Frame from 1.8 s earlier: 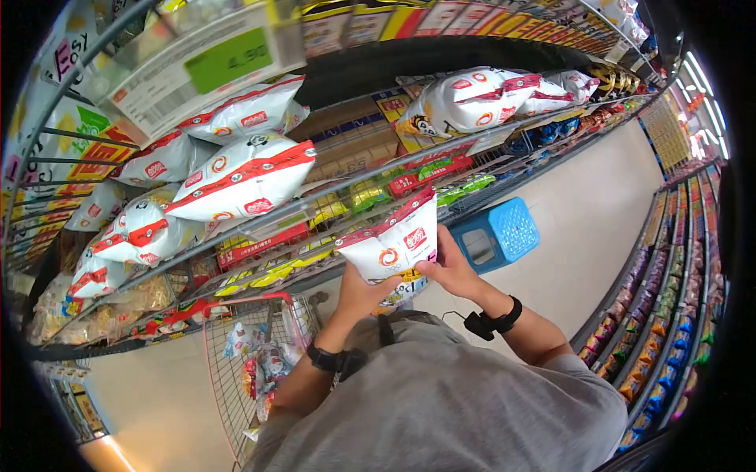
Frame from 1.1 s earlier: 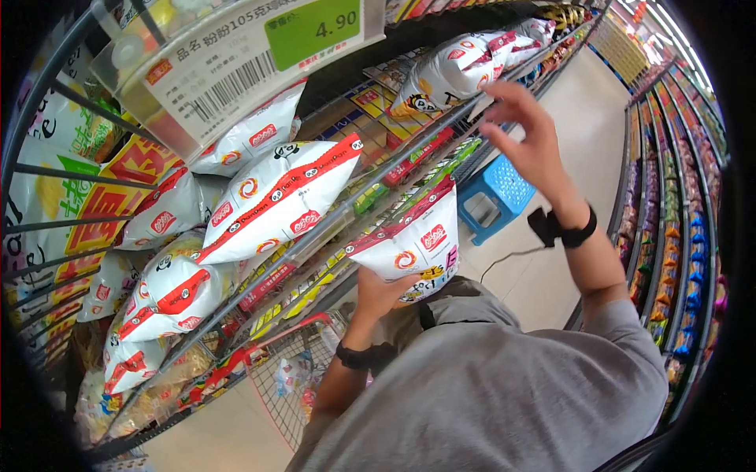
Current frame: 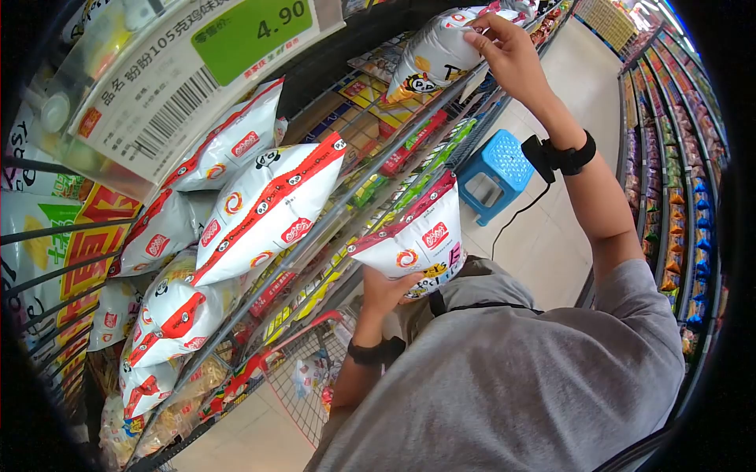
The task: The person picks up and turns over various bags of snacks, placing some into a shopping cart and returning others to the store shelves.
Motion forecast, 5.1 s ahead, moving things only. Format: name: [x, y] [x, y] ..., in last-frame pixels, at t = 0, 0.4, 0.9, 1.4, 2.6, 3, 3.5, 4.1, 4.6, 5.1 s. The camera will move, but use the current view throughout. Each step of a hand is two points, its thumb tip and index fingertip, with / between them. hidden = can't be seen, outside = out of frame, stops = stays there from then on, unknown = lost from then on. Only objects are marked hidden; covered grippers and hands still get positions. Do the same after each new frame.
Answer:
white snack bag with maroon trim: [416, 240] [419, 232] [444, 207] [421, 212] [409, 49] [409, 75] [398, 88] stops
white snack bag with maroon trim: [437, 54] [438, 52] [447, 49] [450, 43] [477, 27] [471, 27] [472, 40] stops
white and orange snack bag with maroon trim: hidden hidden hidden hidden hidden hidden hidden [364, 432] [359, 434] [345, 435]
left hand: [420, 273]/[401, 245] [428, 266]/[407, 239] [472, 245]/[435, 212] [454, 248]/[404, 205] [438, 72]/[401, 28] [416, 75]/[405, 20] [497, 247]/[483, 194] [388, 410]/[387, 405] [365, 436]/[372, 429] [351, 447]/[351, 442]
right hand: [467, 37]/[471, 33] [468, 35]/[472, 36] [488, 24]/[490, 31] [489, 23]/[491, 29] [515, 40]/[502, 24] [506, 43]/[494, 25] [500, 198]/[497, 202] [388, 413]/[386, 411] [380, 417]/[378, 415] [378, 399]/[379, 395]

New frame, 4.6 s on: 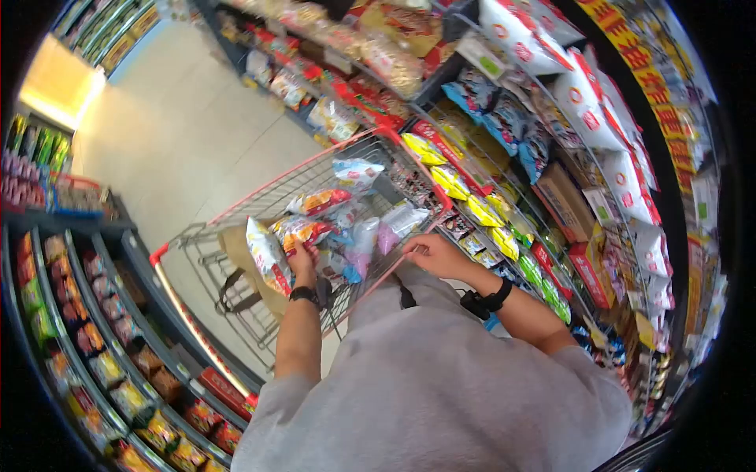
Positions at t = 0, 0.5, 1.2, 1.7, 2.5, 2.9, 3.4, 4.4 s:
white and orange snack bag with maroon trim: [302, 231] [364, 219] [539, 308] [562, 355] [575, 404] [575, 380] [570, 371] [584, 366]
left hand: [297, 238]/[306, 246] [344, 224]/[345, 224] [510, 348]/[512, 343] [545, 394]/[541, 391] [577, 411]/[600, 393] [581, 385]/[598, 361] [573, 365]/[580, 338] [572, 371]/[582, 343]
right hand: [408, 258]/[405, 256] [433, 255]/[430, 256] [556, 302]/[535, 291] [576, 358]/[564, 344] [589, 388]/[581, 366] [585, 374]/[575, 359] [583, 378]/[579, 358] [582, 385]/[592, 363]

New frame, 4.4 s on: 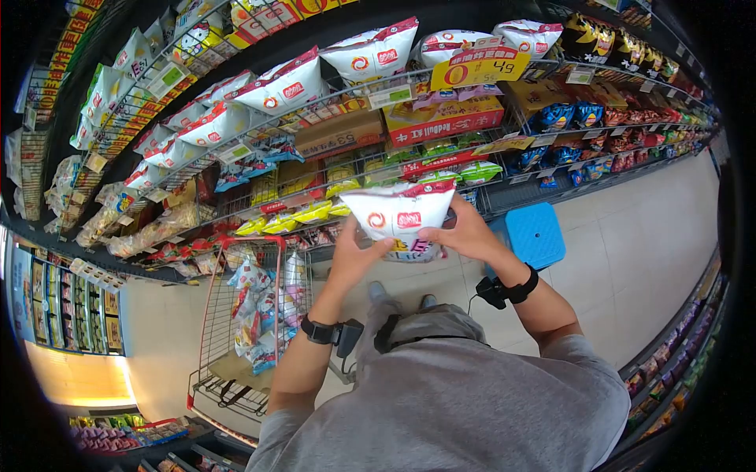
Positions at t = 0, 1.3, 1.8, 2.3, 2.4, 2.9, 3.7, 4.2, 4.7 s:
white and orange snack bag with maroon trim: [402, 218] [594, 19] [570, 13] [563, 8] [560, 9] [600, 35] [537, 20] [526, 32] [518, 31]
white snack bag with maroon trim: [528, 38] [521, 40] [526, 43] [532, 47] [530, 48] [505, 22] [482, 12] [500, 7] [509, 4]
left hand: [390, 241]/[371, 208] [522, 34]/[520, 21] [503, 52]/[501, 36] [509, 42]/[523, 35] [509, 42]/[522, 35] [488, 11]/[486, 3] outside [474, 0]/outside [483, 21]/[476, 6]
right hand: [422, 236]/[426, 198] [625, 55]/[618, 12] [592, 25]/outside [588, 22]/[586, 9] [585, 21]/[585, 9] [636, 56]/[634, 43] [562, 20]/[557, 11] [551, 28]/[545, 16] [580, 51]/[582, 41]

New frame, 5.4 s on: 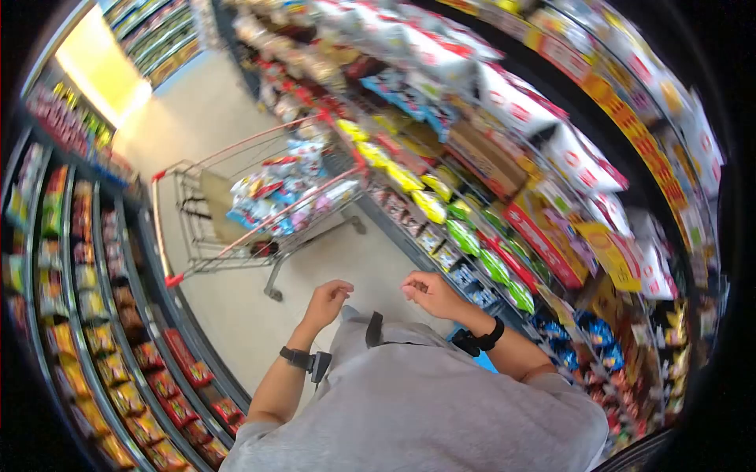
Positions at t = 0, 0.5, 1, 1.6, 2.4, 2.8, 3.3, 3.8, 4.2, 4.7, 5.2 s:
white and yellow snack bag with red trim: hidden [254, 185] [254, 185] [250, 187] [243, 156] [293, 152] [366, 168] [432, 203] [427, 194] [392, 172] [369, 138]
left hand: [343, 291]/[351, 289] [268, 283]/[272, 280] [250, 227]/[253, 227] [256, 189]/[256, 198] [225, 147]/[229, 149] [245, 167]/[246, 166] [349, 153]/[357, 132] [432, 171]/[443, 140] [428, 160]/[441, 125] [396, 146]/[416, 107] [359, 108]/[383, 78]
right hand: [404, 290]/[406, 293] [284, 271]/[286, 271] [265, 190]/[265, 193] [284, 153]/[284, 156] [277, 151]/[277, 161] [305, 125]/[305, 132] [379, 151]/[393, 147] [476, 169]/[448, 158] [471, 157]/[443, 149] [428, 141]/[409, 139] [402, 121]/[397, 120]

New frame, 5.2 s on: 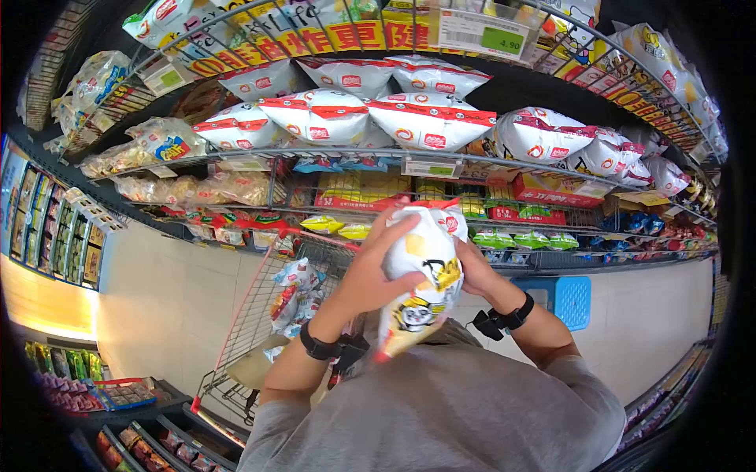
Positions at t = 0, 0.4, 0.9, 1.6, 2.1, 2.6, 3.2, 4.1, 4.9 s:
white and yellow snack bag with red trim: [421, 275] [379, 242] [328, 262] [420, 247] [492, 254] [579, 172] [339, 107] [300, 81] [316, 76]
white snack bag with red trim: [347, 76] [347, 76] [347, 76] [347, 76] [347, 76] [370, 81] [329, 85] [284, 91] hidden
left hand: [422, 281]/[416, 222] [367, 273]/[347, 220] [315, 283]/[304, 237] [402, 285]/[416, 207] [475, 130]/[466, 105] [380, 76]/[369, 76] [301, 97]/[305, 100] [297, 58]/[293, 51] [300, 56]/[295, 49]
right hand: [446, 237]/[426, 230] [386, 266]/[401, 220] [365, 274]/[361, 198] [441, 286]/[426, 220] [540, 263]/[528, 219] [622, 194]/[636, 144] [419, 123]/[381, 76] [331, 101]/[316, 67] [331, 68]/[328, 56]

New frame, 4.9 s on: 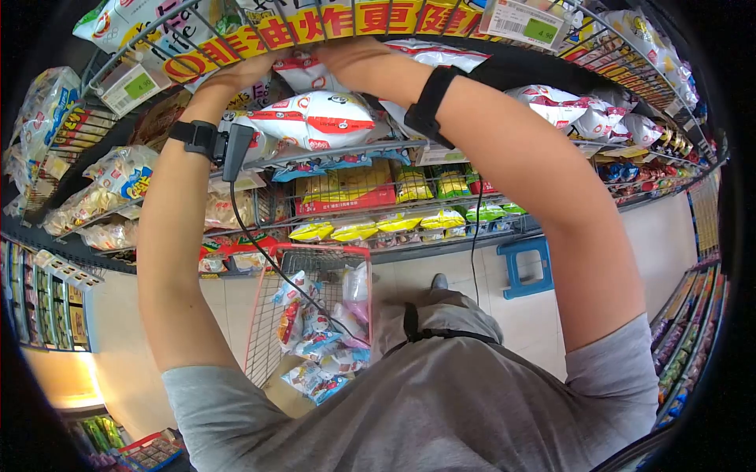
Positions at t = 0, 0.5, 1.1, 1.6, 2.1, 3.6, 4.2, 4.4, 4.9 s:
white and yellow snack bag with red trim: [305, 71] [326, 69] stops
blue and white Hello Kitty snack bag: hidden hidden hidden [336, 366] [337, 360] [493, 242] [519, 265] [518, 270] [487, 247]
left hand: [289, 49]/[277, 43] [284, 62]/[283, 58] [332, 354]/[329, 345] [352, 379]/[348, 376] [326, 368]/[320, 366] [511, 251]/[486, 225] [539, 257]/[539, 227] [544, 263]/[537, 224] [492, 253]/[458, 234]
right hand: [324, 60]/[318, 46] [352, 141]/[334, 120] [417, 289]/[407, 289] [362, 345]/[357, 346] [335, 362]/[335, 361] [517, 227]/[495, 221] [518, 219]/[483, 232] [507, 224]/[474, 240] [504, 222]/[486, 222]

